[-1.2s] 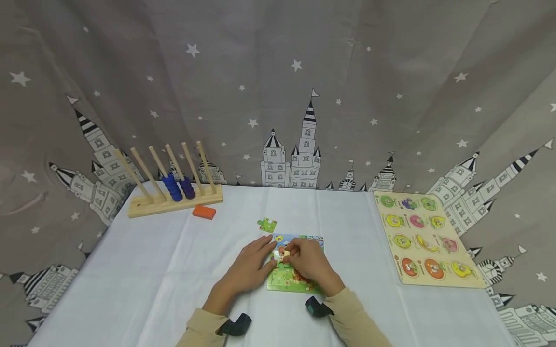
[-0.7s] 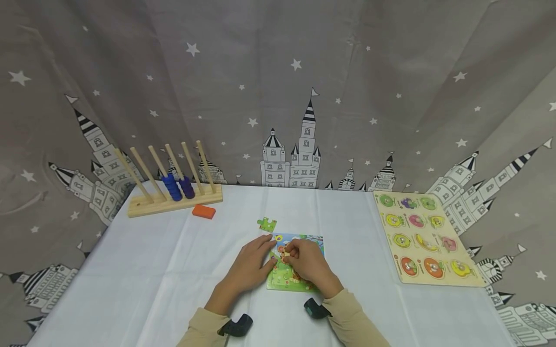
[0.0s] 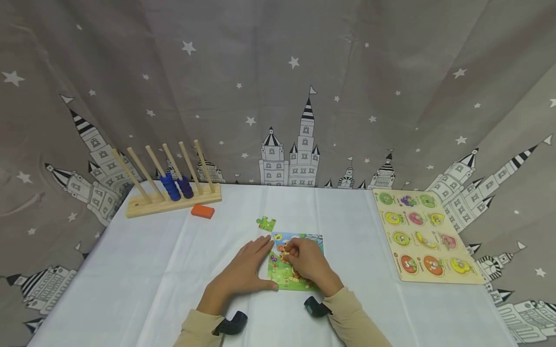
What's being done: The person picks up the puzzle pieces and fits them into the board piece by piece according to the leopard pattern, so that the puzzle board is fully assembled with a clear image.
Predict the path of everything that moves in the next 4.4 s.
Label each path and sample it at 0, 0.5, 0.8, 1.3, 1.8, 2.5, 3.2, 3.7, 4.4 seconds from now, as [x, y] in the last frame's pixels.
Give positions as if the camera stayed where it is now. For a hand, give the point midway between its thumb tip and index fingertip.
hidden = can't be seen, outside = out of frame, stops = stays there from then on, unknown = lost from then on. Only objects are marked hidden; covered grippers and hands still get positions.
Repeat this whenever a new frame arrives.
green corner jigsaw piece: [267, 223] [267, 223] [267, 223] [266, 223] [267, 222] [271, 220] [281, 229] [283, 266] [280, 275]
right hand: [275, 254] [273, 240] [267, 224] [260, 222] [261, 223] [260, 217] [273, 226] [275, 264] [273, 270]

